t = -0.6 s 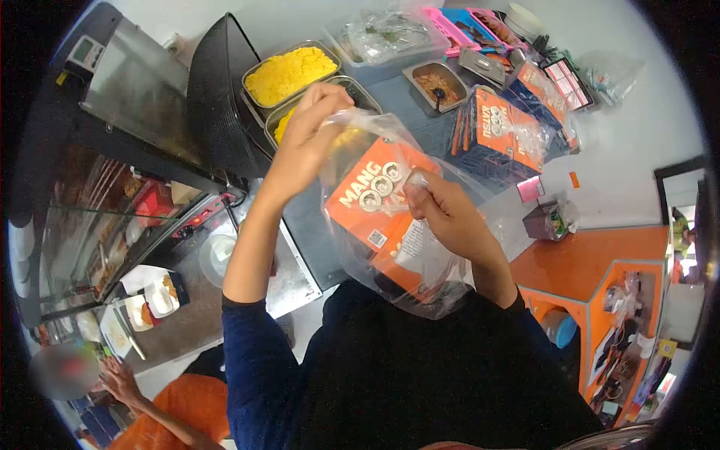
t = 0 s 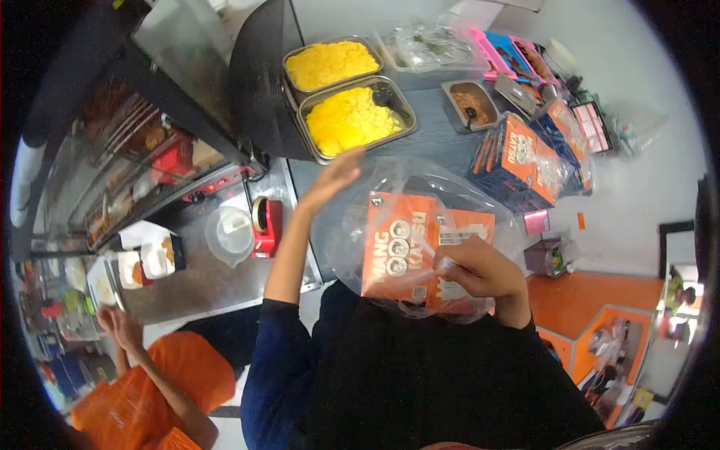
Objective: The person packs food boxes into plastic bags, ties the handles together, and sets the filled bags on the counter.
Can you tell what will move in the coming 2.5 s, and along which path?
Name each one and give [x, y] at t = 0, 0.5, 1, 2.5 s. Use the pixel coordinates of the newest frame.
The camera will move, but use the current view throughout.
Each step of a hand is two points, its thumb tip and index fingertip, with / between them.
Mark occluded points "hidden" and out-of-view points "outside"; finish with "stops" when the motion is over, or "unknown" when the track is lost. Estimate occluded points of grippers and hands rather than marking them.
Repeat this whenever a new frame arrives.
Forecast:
clear plastic bag with orange food boxes: [422, 245] [427, 238] [424, 229] [454, 225]
left hand: [358, 172]/[358, 156] [342, 192]/[354, 194] [356, 220]/[358, 216] [359, 159]/[378, 155]
right hand: [440, 271]/[438, 267] [485, 239]/[484, 251] [488, 203]/[483, 222] [484, 280]/[480, 241]

